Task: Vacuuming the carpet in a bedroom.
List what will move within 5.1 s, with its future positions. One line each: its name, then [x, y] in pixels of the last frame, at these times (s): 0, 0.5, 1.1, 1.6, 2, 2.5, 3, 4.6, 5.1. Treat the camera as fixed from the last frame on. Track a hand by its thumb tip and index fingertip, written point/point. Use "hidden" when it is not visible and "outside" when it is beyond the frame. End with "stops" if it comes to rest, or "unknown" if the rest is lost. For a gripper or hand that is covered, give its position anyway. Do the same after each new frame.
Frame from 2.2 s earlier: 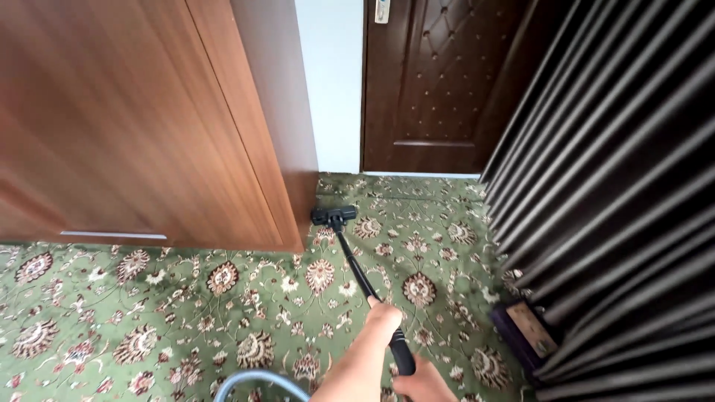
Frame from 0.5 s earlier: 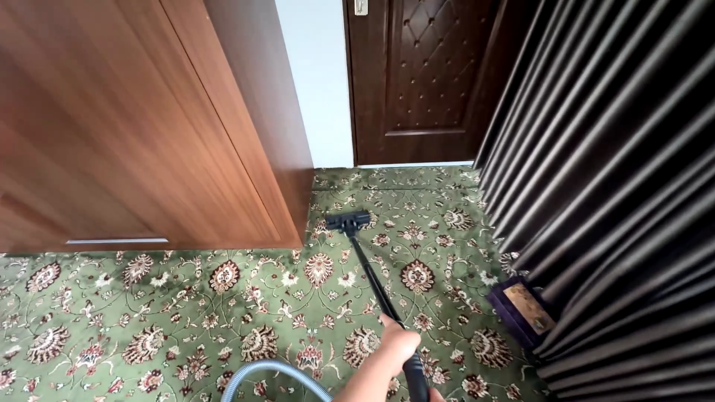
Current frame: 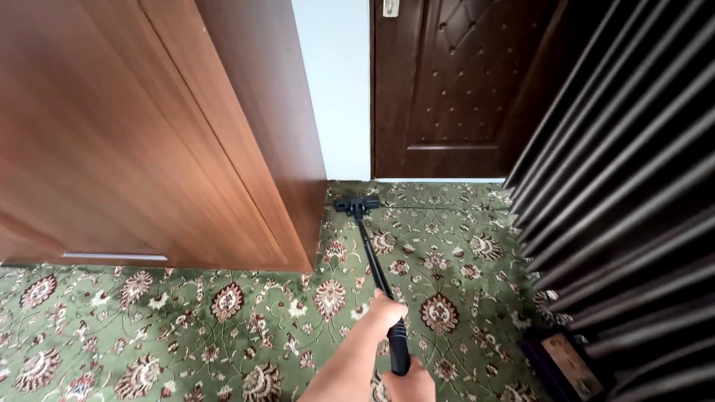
black vacuum wand with floor head: [379, 277] [398, 230] [424, 280] [454, 377] outside [421, 337] [417, 251] outside [474, 361]
left hand: [403, 314]/[383, 297] [422, 264]/[391, 247] [466, 321]/[422, 300] outside outside [444, 383]/[417, 344] [435, 292]/[408, 266] outside outside/[477, 389]
right hand: [388, 377]/[403, 365] [412, 307]/[421, 303] [468, 394]/[480, 380] unknown

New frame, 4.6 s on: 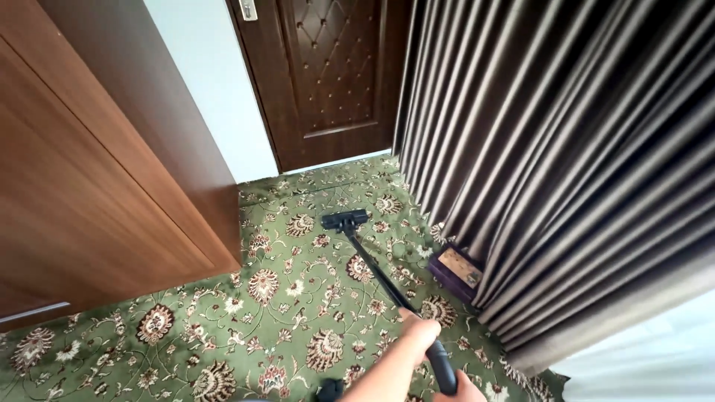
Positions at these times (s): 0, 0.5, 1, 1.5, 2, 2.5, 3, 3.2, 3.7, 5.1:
black vacuum wand with floor head: [390, 289] [369, 254] [368, 198] [361, 189] [351, 191] [359, 171] [377, 206] [370, 190] [382, 196] [390, 176]
left hand: [436, 329]/[398, 310] [391, 289]/[379, 277] [386, 230]/[382, 230] [390, 210]/[373, 203] [368, 207]/[357, 200] [381, 188]/[368, 186] [400, 221]/[375, 212] [391, 211]/[379, 202] [401, 206]/[380, 196] [408, 200]/[388, 189]

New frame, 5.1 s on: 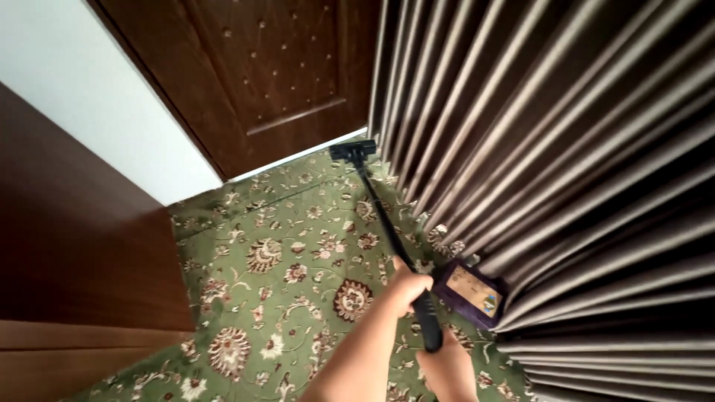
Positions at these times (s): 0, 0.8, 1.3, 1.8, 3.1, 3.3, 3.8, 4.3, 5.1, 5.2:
black vacuum wand with floor head: [395, 243] [454, 385] outside [428, 286] outside outside outside [419, 322] outside outside
left hand: [429, 289]/[393, 258] outside outside [445, 330]/[419, 294] outside outside outside [446, 359]/[420, 328] outside outside
right hand: [425, 357]/[440, 343] outside outside [429, 392]/[443, 395] unknown

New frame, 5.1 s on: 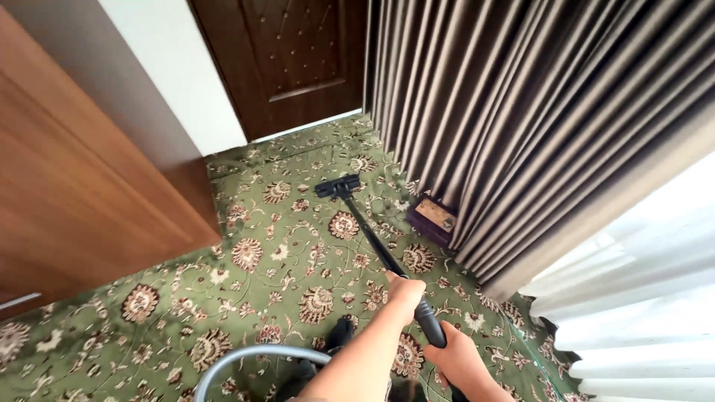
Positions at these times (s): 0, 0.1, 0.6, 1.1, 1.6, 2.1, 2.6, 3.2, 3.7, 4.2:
black vacuum wand with floor head: [385, 257] [384, 266] [378, 246] [360, 185] [363, 205] [352, 267] [312, 214] [342, 223] [382, 281] [338, 211]
left hand: [419, 287]/[385, 272] [418, 297]/[386, 282] [409, 275]/[388, 260] [380, 207]/[368, 199] [385, 230]/[372, 223] [382, 285]/[357, 276] [342, 235]/[325, 228] [379, 238]/[347, 237] [423, 310]/[390, 293] [364, 235]/[349, 226]
right hand: [425, 350]/[428, 342] [424, 364]/[429, 357] [412, 331]/[425, 320] [383, 243]/[393, 238] [389, 272]/[398, 269] [400, 347]/[401, 332] [347, 278]/[359, 271] [395, 281]/[405, 269] [433, 368]/[444, 349] [366, 280]/[379, 272]

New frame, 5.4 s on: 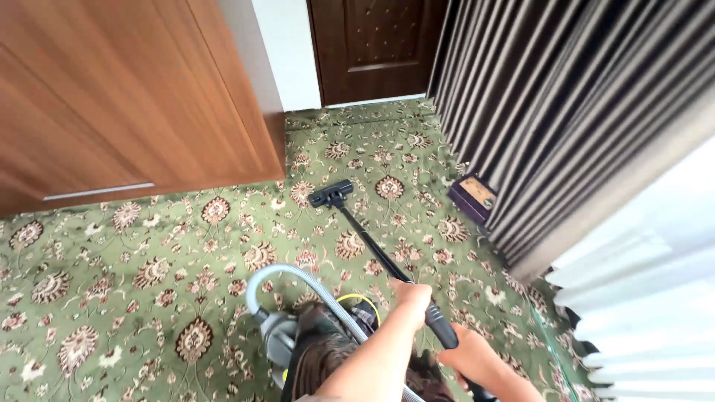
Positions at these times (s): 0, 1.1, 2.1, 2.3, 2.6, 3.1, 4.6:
black vacuum wand with floor head: [391, 268] [349, 193] [470, 281] [475, 309] [462, 303] [463, 238] [448, 200]
left hand: [424, 291]/[391, 279] [372, 214]/[366, 214] [524, 317]/[481, 297] [530, 356]/[480, 324] [503, 352]/[462, 318] [497, 269]/[466, 255] [460, 228]/[447, 209]
right hand: [441, 358]/[442, 344] [385, 244]/[389, 236] [547, 387]/[551, 372] outside outside/[506, 396] [504, 317]/[512, 309] [431, 279]/[439, 279]

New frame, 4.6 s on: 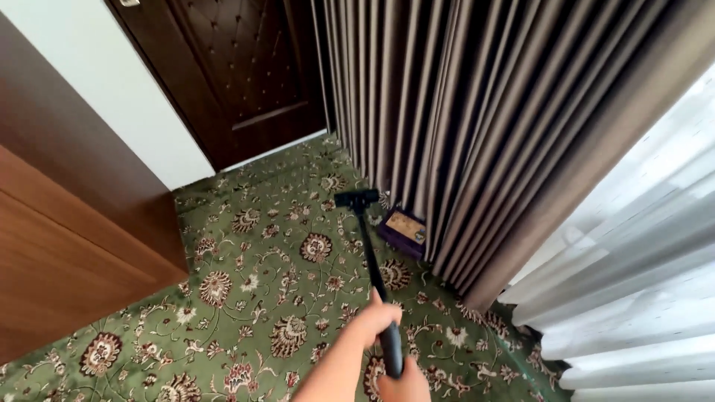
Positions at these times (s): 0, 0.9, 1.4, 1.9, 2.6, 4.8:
black vacuum wand with floor head: [375, 279] outside outside [453, 388] outside outside
left hand: [398, 318]/[378, 287] outside outside outside/[457, 400] outside outside
right hand: [385, 395]/[395, 385] outside unknown

